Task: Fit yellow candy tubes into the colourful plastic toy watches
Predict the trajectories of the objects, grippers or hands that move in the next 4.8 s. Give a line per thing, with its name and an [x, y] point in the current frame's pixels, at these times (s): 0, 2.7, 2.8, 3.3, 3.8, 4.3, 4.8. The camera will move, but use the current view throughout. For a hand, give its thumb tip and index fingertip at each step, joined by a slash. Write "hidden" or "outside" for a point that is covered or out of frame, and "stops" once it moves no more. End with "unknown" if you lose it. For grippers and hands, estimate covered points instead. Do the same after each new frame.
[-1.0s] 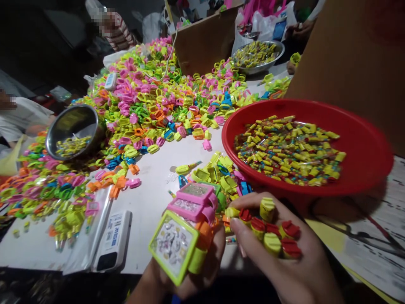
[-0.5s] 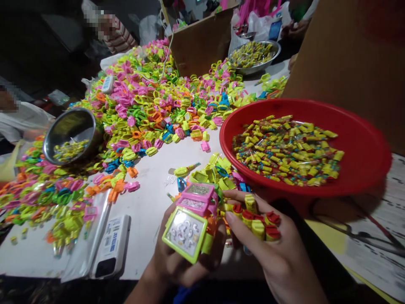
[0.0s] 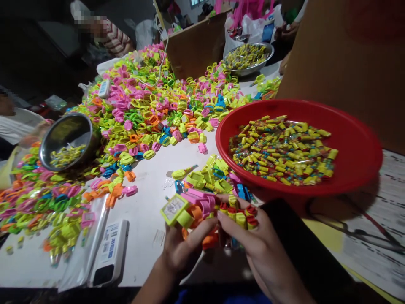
yellow-green toy watch: [176, 210] [169, 204] [165, 211] [175, 211] [189, 200] [191, 197] hidden
orange toy watch: [195, 215] [175, 207] [174, 213] [187, 212] [199, 204] [200, 201] [194, 207]
pink toy watch: [206, 201] [197, 228] [202, 230] [213, 224] [223, 217] [220, 213] [215, 223]
pink toy watch: [193, 200] [188, 204] [187, 209] [197, 206] [207, 198] [209, 199] [204, 209]
bunch of yellow candy tubes: [239, 215] [239, 225] [245, 225] [256, 224] [272, 222] [271, 219] [264, 227]
yellow candy tube: hidden [216, 231] [220, 229] [231, 222] [241, 213] [240, 215] [234, 222]
left hand: [204, 222]/[202, 219] [197, 244]/[182, 214] [202, 237]/[192, 216] [204, 230]/[212, 208] [214, 222]/[218, 202] [213, 218]/[219, 217] [210, 220]/[212, 232]
right hand: [217, 207]/[216, 196] [213, 228]/[216, 227] [219, 230]/[223, 225] [228, 223]/[231, 219] [246, 213]/[247, 214] [243, 208]/[251, 212] unknown

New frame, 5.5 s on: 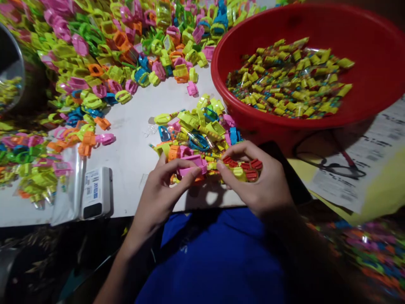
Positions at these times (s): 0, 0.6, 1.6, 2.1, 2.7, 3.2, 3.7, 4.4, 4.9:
yellow-green toy watch: hidden [128, 163] [155, 161] [134, 157] [158, 154] [160, 149] [162, 152] [165, 149] [167, 145]
orange toy watch: [173, 154] [135, 160] [163, 161] [145, 159] [167, 156] [175, 154] [175, 156] [176, 153] [177, 150]
pink toy watch: [193, 167] [159, 160] [192, 168] [181, 169] [195, 163] [200, 163] stops
pink toy watch: [185, 153] [145, 156] [176, 158] [161, 153] [179, 151] [187, 148] [186, 150] [189, 150] [190, 149]
bunch of yellow candy tubes: [244, 170] [236, 238] [219, 239] [214, 246] [238, 174] [243, 164] [237, 170] [243, 166] [238, 164]
yellow candy tube: [214, 166] hidden [222, 162] [218, 154] [229, 149] [227, 141] [208, 150] [216, 140] [212, 142]
left hand: [200, 168]/[198, 170] [161, 160]/[162, 161] [190, 174]/[190, 177] [178, 179]/[173, 159] [190, 173]/[198, 165] [202, 184]/[194, 160] [199, 174]/[198, 167] [196, 171]/[205, 174] [197, 162]/[200, 174]
right hand: [217, 167]/[224, 162] [232, 233]/[219, 209] [217, 246]/[205, 228] [201, 259]/[196, 252] [201, 161]/[208, 164] [202, 155]/[212, 160] [197, 160]/[200, 163] [207, 150]/[212, 149] [199, 154]/[209, 152]

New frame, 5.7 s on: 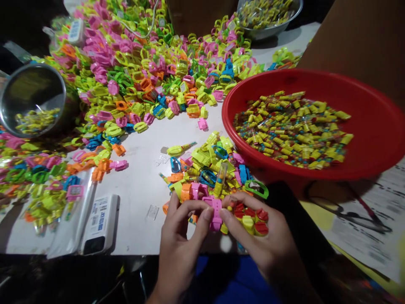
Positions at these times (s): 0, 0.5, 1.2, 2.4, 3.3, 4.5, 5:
pink toy watch: [214, 213] [214, 210] hidden [181, 178] [181, 178] [181, 178] hidden
pink toy watch: [198, 192] [198, 192] hidden [244, 188] [211, 192] [218, 186] [209, 181]
green toy watch: [256, 188] [256, 188] [256, 188] [216, 190] [181, 212] [191, 213] [190, 201]
bunch of yellow candy tubes: [251, 220] [251, 224] [297, 227] [300, 232] [242, 244] [252, 256] [247, 246]
yellow candy tube: [220, 182] [230, 191] hidden hidden hidden hidden hidden
yellow candy tube with red cap: hidden hidden hidden [262, 216] [212, 230] [222, 233] [214, 224]
right hand: [218, 206]/[222, 211] [213, 217]/[219, 214] [272, 204]/[284, 211] [262, 219]/[247, 203] [208, 238]/[207, 221] [223, 240]/[221, 225] [214, 235]/[212, 218]

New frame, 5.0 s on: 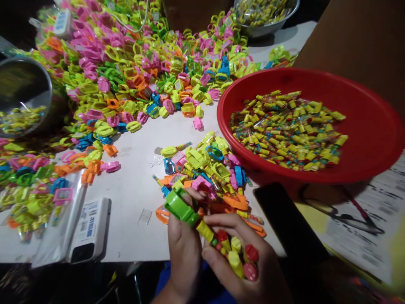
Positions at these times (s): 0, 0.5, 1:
pink toy watch: [202, 186] [171, 175] [192, 186]
green toy watch: [182, 208] [209, 178] hidden
bunch of yellow candy tubes: [240, 256] [262, 198] [249, 225]
yellow candy tube with red cap: [206, 232] [231, 170] hidden
left hand: [191, 196]/[198, 200] [166, 180]/[159, 170] [189, 197]/[164, 179]
right hand: [207, 244]/[204, 226] [240, 170]/[241, 160] [229, 195]/[224, 206]

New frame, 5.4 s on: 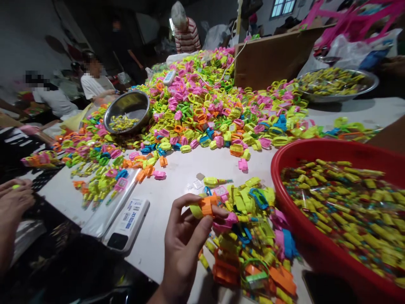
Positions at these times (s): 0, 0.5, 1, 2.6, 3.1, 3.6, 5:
yellow-green toy watch: [196, 211] [217, 231] [216, 240] hidden [215, 235] [219, 244] [286, 264]
orange toy watch: [209, 206] [229, 229] [235, 234] [237, 195] stops
left hand: [207, 213]/[197, 201] [222, 251]/[216, 228] [226, 265]/[239, 251] unknown

